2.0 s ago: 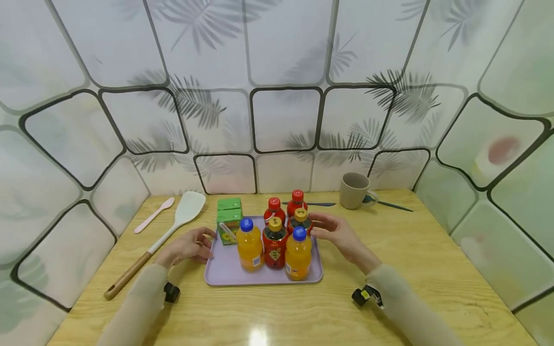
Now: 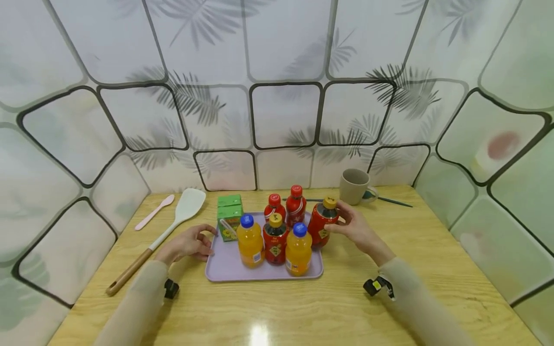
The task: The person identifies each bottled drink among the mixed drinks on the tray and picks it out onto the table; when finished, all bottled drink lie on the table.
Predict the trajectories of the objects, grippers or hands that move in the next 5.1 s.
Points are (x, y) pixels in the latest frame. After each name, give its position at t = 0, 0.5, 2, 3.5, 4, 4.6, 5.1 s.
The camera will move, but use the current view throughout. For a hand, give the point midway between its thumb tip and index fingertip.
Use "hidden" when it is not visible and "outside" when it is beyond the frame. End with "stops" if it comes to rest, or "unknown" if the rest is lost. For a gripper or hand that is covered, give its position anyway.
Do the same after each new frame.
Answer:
dark drink bottle with red label and yellow cap: (323, 223) (343, 219) (380, 213) (405, 208) stops
right hand: (326, 213) (347, 207) (384, 199) (410, 194) (411, 192) (412, 191) (420, 194)

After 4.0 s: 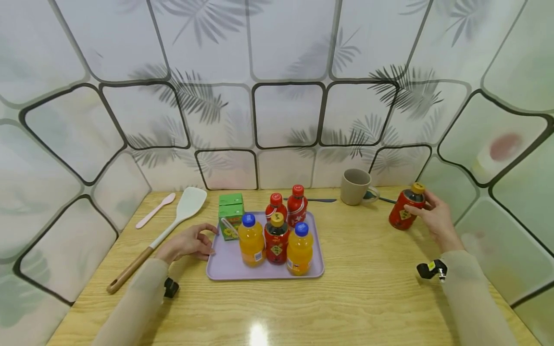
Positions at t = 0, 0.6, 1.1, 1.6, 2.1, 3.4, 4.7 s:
orange juice bottle with blue cap: (300, 250) (300, 250) (300, 250) (300, 250) (300, 250) (299, 250) (310, 238)
right hand: (412, 193) (413, 192) (421, 195) (394, 199) (352, 217) (301, 238) (310, 225)

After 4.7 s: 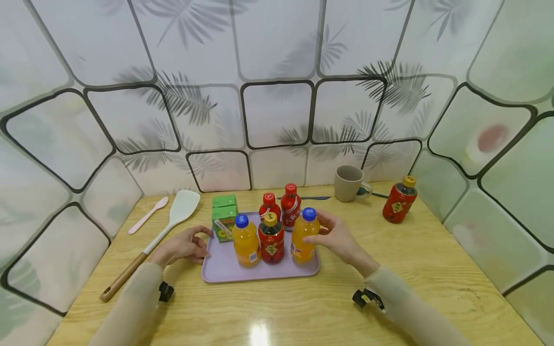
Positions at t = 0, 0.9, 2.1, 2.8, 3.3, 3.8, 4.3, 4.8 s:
orange juice bottle with blue cap: (305, 236) (344, 220) (386, 213) (405, 215) (413, 217) (415, 216) stops
right hand: (304, 223) (343, 207) (386, 199) (408, 200) (416, 200) unknown

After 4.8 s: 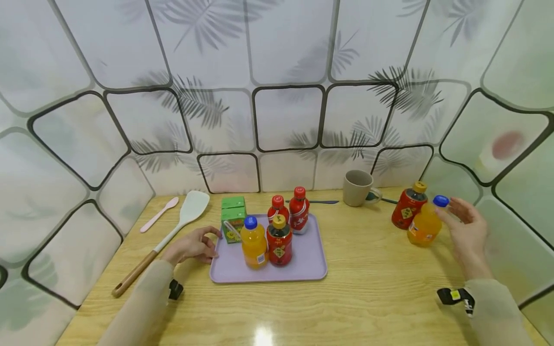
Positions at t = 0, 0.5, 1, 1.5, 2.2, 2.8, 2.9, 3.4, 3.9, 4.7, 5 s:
red and white bottle with red cap: (299, 210) (299, 210) (299, 210) (299, 210) (299, 210) (299, 210) (299, 210) (299, 210) (299, 211) (322, 216) (334, 214)
right hand: (442, 202) (429, 202) (385, 208) (347, 214) (314, 219) (305, 207) (304, 205) (298, 203) (297, 205) (323, 206) (336, 204)

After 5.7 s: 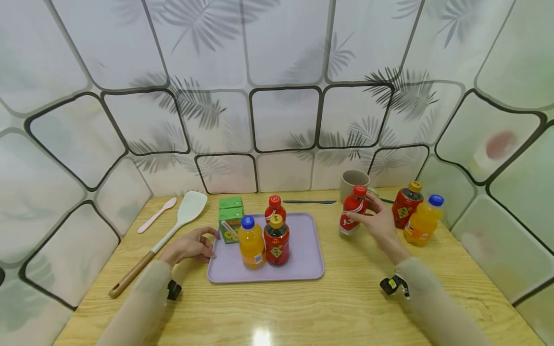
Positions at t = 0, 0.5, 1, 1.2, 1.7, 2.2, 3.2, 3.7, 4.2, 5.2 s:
red and white bottle with red cap: (353, 211) (368, 212) (379, 212) (381, 211) (382, 208) (383, 207) (386, 202) stops
right hand: (354, 200) (371, 200) (383, 201) (385, 199) (386, 197) (387, 195) (391, 195) (365, 205) (329, 219) (280, 231)

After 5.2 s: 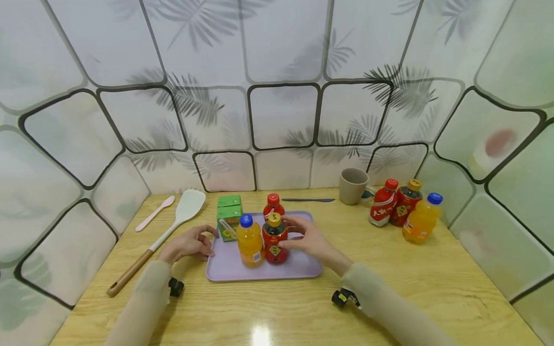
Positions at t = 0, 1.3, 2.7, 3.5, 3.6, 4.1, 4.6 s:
dark drink bottle with red label and yellow cap: (275, 240) (285, 238) (333, 221) (369, 218) (372, 218) (385, 218) (394, 221)
right hand: (279, 229) (284, 226) (336, 208) (374, 205) (378, 205) (390, 206) (399, 208)

